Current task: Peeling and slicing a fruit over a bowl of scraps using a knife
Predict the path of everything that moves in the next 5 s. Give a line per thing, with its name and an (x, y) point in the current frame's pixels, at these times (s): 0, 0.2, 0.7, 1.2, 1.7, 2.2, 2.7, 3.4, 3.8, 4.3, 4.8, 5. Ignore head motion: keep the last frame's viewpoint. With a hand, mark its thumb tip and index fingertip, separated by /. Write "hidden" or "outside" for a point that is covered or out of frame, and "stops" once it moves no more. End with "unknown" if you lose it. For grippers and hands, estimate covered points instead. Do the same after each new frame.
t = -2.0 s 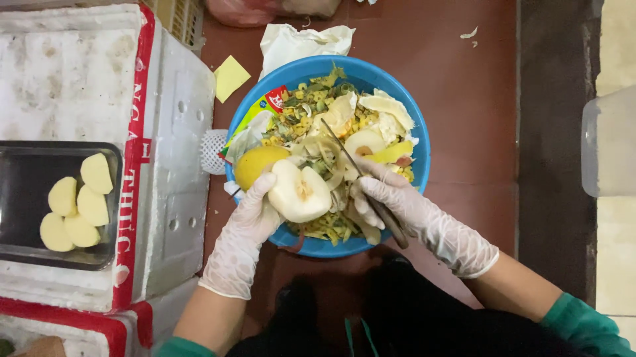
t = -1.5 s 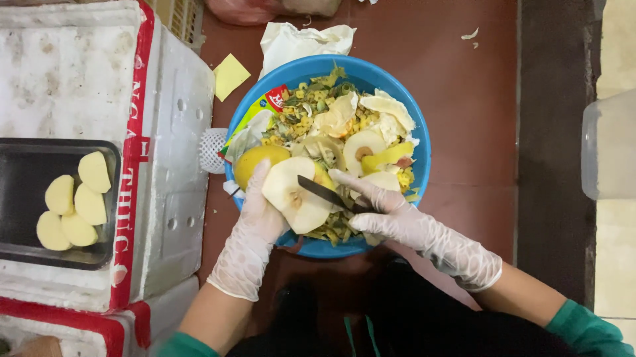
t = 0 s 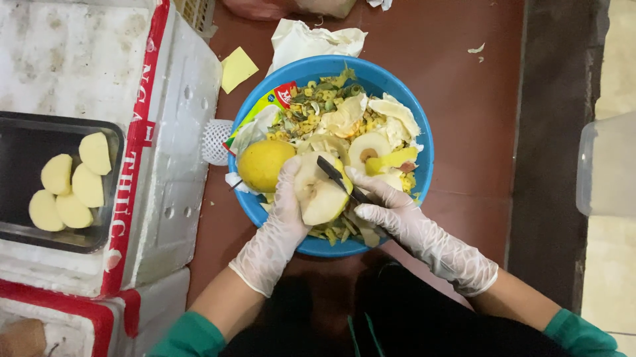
kitchen knife with dark blade: (362, 201) (362, 199) (364, 200) (368, 205) (372, 205) (370, 211) (373, 185) (366, 188) (360, 188) (373, 200) (342, 214) (342, 205)
pear half: (321, 190) (323, 189) (325, 197) (323, 200) (327, 198) (329, 202) (337, 185) (327, 185) (323, 189) (314, 193) (314, 187) (313, 188)
left hand: (300, 156)/(322, 152) (305, 155)/(327, 151) (317, 151)/(342, 159) (322, 158)/(344, 160) (320, 161)/(346, 163) (353, 230)/(346, 167) (348, 215)/(339, 149) (346, 212)/(346, 157) (349, 207)/(332, 152) (293, 169)/(314, 165) (285, 158)/(323, 162) (287, 156)/(322, 164)
right hand: (349, 216)/(348, 173) (354, 215)/(353, 171) (353, 215)/(348, 174) (362, 212)/(349, 172) (353, 216)/(354, 177) (350, 228)/(348, 181) (361, 205)/(357, 161) (352, 205)/(352, 146) (342, 201)/(342, 160) (363, 175)/(361, 212) (337, 232)/(325, 178) (337, 222)/(324, 178)

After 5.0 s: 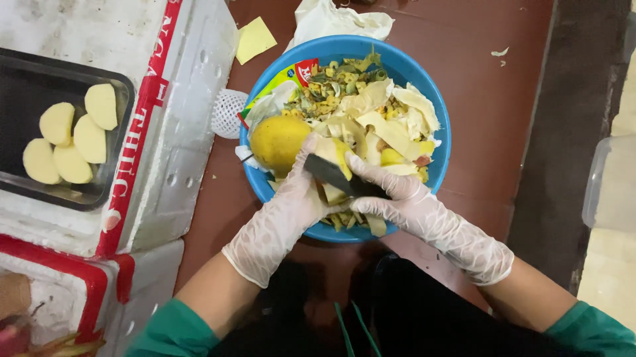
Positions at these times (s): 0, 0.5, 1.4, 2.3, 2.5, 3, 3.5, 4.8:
kitchen knife with dark blade: (366, 190) (375, 188) (386, 191) (401, 185) (405, 191) (372, 199) (374, 185) (386, 190)
pear half: (332, 171) (336, 170) (347, 179) (345, 177) (337, 173) (338, 170) (339, 169) (337, 176)
left hand: (311, 134)/(342, 148) (325, 134)/(343, 153) (346, 154)/(343, 132) (337, 159)/(338, 135) (314, 140)/(334, 141) (317, 142)/(342, 144) (319, 141)/(344, 144) (327, 157)/(333, 137)
right hand: (359, 207)/(350, 160) (354, 205)/(354, 147) (370, 198)/(365, 146) (400, 163)/(382, 179) (394, 144)/(389, 197) (356, 205)/(360, 156) (351, 202)/(355, 153) (370, 196)/(363, 154)

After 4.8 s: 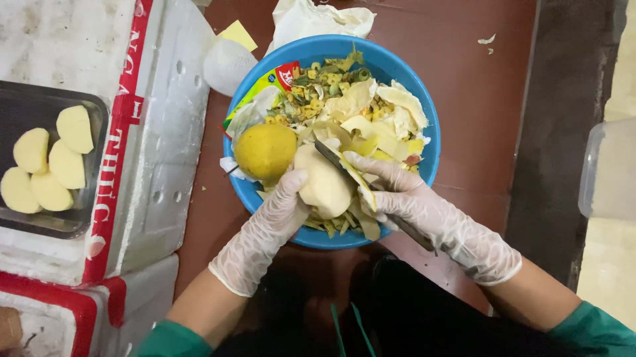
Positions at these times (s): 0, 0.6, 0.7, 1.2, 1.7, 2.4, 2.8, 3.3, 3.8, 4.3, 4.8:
kitchen knife with dark blade: (373, 193) (374, 196) (373, 195) (395, 189) (399, 189) (405, 187) (484, 196) (449, 195) (457, 203) (443, 199) (443, 205)
pear half: (324, 180) (325, 181) (327, 182) (309, 180) (311, 179) (314, 180) (312, 179) (317, 182) (321, 183) (321, 183) (326, 181)
left hand: (311, 163)/(319, 141) (303, 165)/(317, 148) (305, 167)/(323, 152) (280, 151)/(305, 143) (281, 157)/(300, 149) (289, 151)/(306, 145) (284, 162)/(309, 149) (299, 155)/(316, 147) (302, 151)/(318, 144) (303, 155)/(318, 148) (311, 152)/(329, 144)
right hand: (356, 201)/(348, 158) (354, 196)/(346, 159) (358, 194)/(349, 163) (400, 147)/(396, 199) (408, 158)/(409, 212) (413, 157)/(414, 213) (487, 179)/(473, 143) (442, 186)/(440, 154) (451, 195)/(448, 163) (436, 210)/(430, 178) (439, 219)/(431, 185)

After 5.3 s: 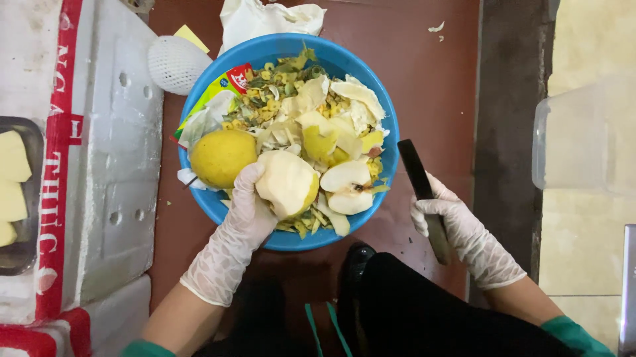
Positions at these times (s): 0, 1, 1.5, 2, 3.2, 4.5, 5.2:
kitchen knife with dark blade: (425, 200) (419, 192) (421, 198) (401, 178) (333, 185) (349, 182) (343, 180)
pear half: (287, 184) (288, 186) (287, 185) (287, 178) (291, 167) (294, 173) (286, 167)
left hand: (264, 162)/(282, 151) (264, 158)/(284, 148) (263, 158)/(281, 149) (253, 154)/(283, 144) (259, 149)/(290, 136) (266, 156)/(288, 137) (263, 152)/(280, 130)
right hand: (417, 206)/(411, 164) (409, 199)/(400, 164) (415, 210)/(404, 170) (401, 189)/(404, 120) (315, 210)/(314, 147) (336, 189)/(321, 145) (329, 184)/(320, 143)

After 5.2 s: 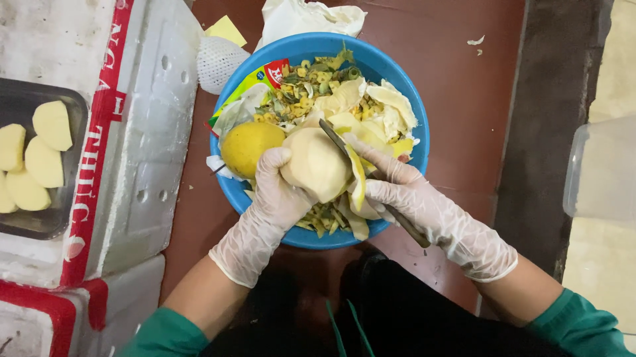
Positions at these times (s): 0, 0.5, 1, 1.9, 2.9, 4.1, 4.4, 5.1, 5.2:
kitchen knife with dark blade: (373, 183) (381, 181) (347, 214) (354, 191) (366, 180) (348, 193) (350, 188) (355, 181) (355, 175)
left hand: (297, 147)/(314, 127) (289, 149)/(306, 134) (281, 137)/(309, 135) (285, 143)/(309, 140) (291, 140)/(310, 134) (283, 141)/(312, 140) (281, 145)/(307, 144) (285, 145)/(308, 142) (285, 149)/(307, 148)
right hand: (358, 186)/(352, 145) (381, 170)/(360, 183) (333, 233)/(341, 156) (325, 208)/(325, 152) (350, 188)/(347, 150) (337, 216)/(334, 153) (328, 207)/(329, 150) (343, 193)/(345, 147) (346, 186)/(346, 147)

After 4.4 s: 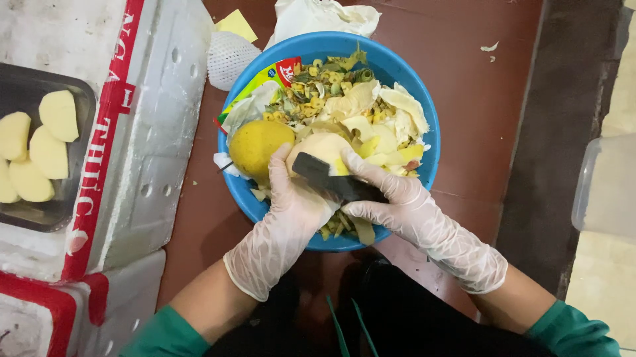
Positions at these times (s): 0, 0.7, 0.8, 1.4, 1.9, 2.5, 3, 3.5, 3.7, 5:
kitchen knife with dark blade: (360, 190) (365, 183) (365, 177) (390, 171) (409, 175) (402, 182) (402, 177) (376, 194) (375, 193) (403, 205)
pear half: (320, 161) (320, 159) (321, 163) (335, 176) (385, 162) (374, 164) (358, 162) (341, 152) (343, 155) (339, 159)
left hand: (291, 143)/(317, 143) (296, 143)/(318, 141) (296, 147)/(317, 147) (315, 133)/(320, 128) (351, 162)/(336, 125) (388, 206)/(341, 124) (334, 155)/(339, 132) (320, 155)/(324, 126) (333, 163)/(328, 127) (321, 160)/(333, 130)
right hand: (337, 209)/(340, 150) (352, 195)/(355, 148) (356, 187)/(356, 148) (368, 174)/(377, 127) (418, 166)/(387, 151) (405, 177)/(378, 143) (407, 171)/(399, 134) (368, 210)/(373, 156) (367, 204)/(369, 164) (411, 172)/(385, 237)

